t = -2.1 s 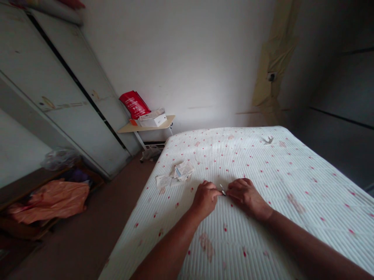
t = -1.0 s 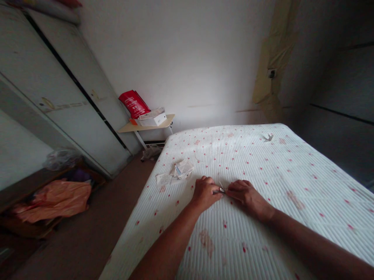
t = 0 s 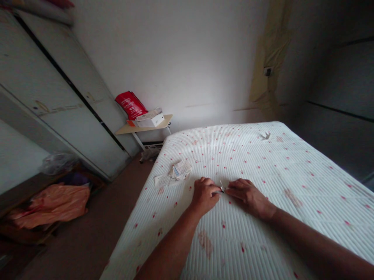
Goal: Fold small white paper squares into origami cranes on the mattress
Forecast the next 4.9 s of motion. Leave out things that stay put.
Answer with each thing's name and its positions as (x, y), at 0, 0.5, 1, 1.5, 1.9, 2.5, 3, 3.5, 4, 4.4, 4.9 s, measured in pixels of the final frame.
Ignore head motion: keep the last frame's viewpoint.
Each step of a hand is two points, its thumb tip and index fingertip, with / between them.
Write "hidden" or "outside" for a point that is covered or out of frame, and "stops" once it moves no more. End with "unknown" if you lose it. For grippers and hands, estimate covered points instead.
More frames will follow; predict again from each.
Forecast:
partly folded white paper crane: (222, 188) (224, 188) (223, 188) (224, 187) (223, 188) (224, 189) (222, 189) (224, 188) (234, 183) (237, 180) (239, 180)
left hand: (218, 194)/(222, 192) (220, 196)/(223, 196) (218, 196)/(222, 191) (212, 198)/(218, 192) (207, 195)/(210, 191) (217, 194)/(218, 191) (216, 193)/(217, 190) (216, 192)/(216, 192) (226, 187)/(226, 188) (229, 184)/(230, 185) (232, 184)/(231, 185)
right hand: (232, 197)/(223, 192) (230, 195)/(225, 194) (234, 193)/(225, 190) (242, 188)/(233, 185) (242, 189)/(236, 186) (230, 194)/(227, 194) (234, 192)/(227, 191) (234, 190)/(230, 186) (246, 184)/(244, 181) (242, 184)/(239, 177) (240, 183)/(238, 177)

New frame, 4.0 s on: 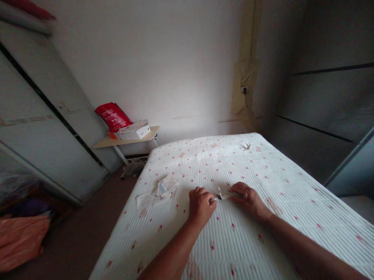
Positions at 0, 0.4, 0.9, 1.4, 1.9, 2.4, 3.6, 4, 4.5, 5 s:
partly folded white paper crane: (220, 196) (224, 193) stops
left hand: (213, 201)/(213, 202) (217, 198)/(217, 198) (219, 198)/(218, 198) (219, 199)/(218, 197) (218, 197)/(219, 197) (216, 196)/(216, 197) (215, 195)/(217, 198) (217, 198)/(219, 193) stops
right hand: (231, 196)/(229, 193) (228, 197)/(225, 190) (227, 196)/(224, 190) (226, 195)/(224, 190) (227, 195)/(226, 190) (227, 194)/(226, 191) (228, 194)/(226, 190) (227, 194)/(226, 190) (227, 197)/(223, 189) (240, 189)/(238, 187)

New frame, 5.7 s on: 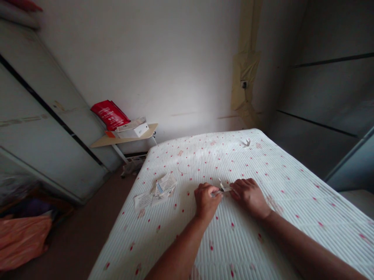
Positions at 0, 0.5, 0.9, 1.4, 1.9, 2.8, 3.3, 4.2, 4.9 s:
left hand: (219, 195)/(219, 192) (219, 194)/(220, 194) (219, 193)/(221, 193) (219, 193)/(220, 193) (217, 193)/(219, 192) (217, 196)/(217, 198) (216, 194)/(216, 199) (214, 189)/(215, 194) (213, 201)/(212, 189)
right hand: (233, 190)/(233, 192) (232, 189)/(230, 191) (231, 187)/(229, 195) (230, 187)/(231, 197) (233, 189)/(229, 183) (228, 192)/(227, 189) (227, 193)/(226, 190) (224, 194)/(222, 193) (227, 194)/(223, 189)

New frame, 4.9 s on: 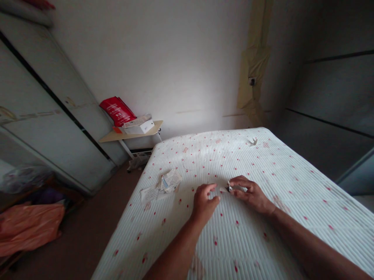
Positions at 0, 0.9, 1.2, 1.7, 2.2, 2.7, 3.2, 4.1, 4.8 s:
partly folded white paper crane: (229, 187) (226, 194) (228, 197) (230, 200) (226, 192) stops
left hand: (218, 198)/(217, 186) (216, 197)/(218, 198) (216, 200)/(218, 195) (220, 199)/(222, 200) (216, 195)/(217, 195) (219, 198)/(224, 196) (220, 203)/(224, 203) (220, 202)/(224, 200) (220, 204)/(225, 197)
right hand: (232, 192)/(229, 187) (230, 197)/(227, 194) (231, 200)/(226, 190) (234, 195)/(231, 198) (234, 190)/(236, 193) (234, 194)/(230, 195) (231, 201)/(226, 200) (239, 196)/(231, 195) (240, 194)/(232, 193)

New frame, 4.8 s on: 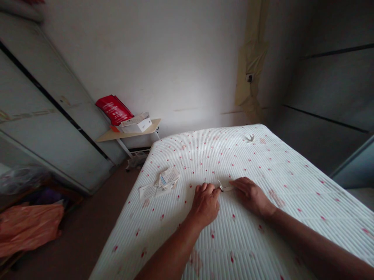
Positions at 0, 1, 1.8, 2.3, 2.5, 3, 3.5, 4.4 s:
left hand: (217, 199)/(222, 193) (215, 193)/(219, 188) (222, 192)/(220, 195) stops
right hand: (237, 189)/(229, 188) (230, 192)/(225, 192) (226, 191)/(230, 195) (226, 190)/(231, 196) (226, 190)/(231, 195) (225, 190)/(231, 193) (225, 190)/(228, 192) (225, 191)/(231, 194)

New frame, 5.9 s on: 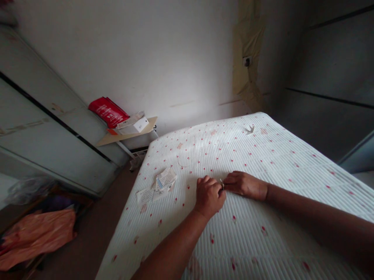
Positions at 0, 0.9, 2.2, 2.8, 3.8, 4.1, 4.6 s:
right hand: (227, 192)/(229, 193) (229, 189)/(227, 190) (230, 192)/(228, 191) (231, 193)/(227, 193) (229, 190)/(226, 190) (229, 187)/(224, 189) (232, 187)/(223, 186)

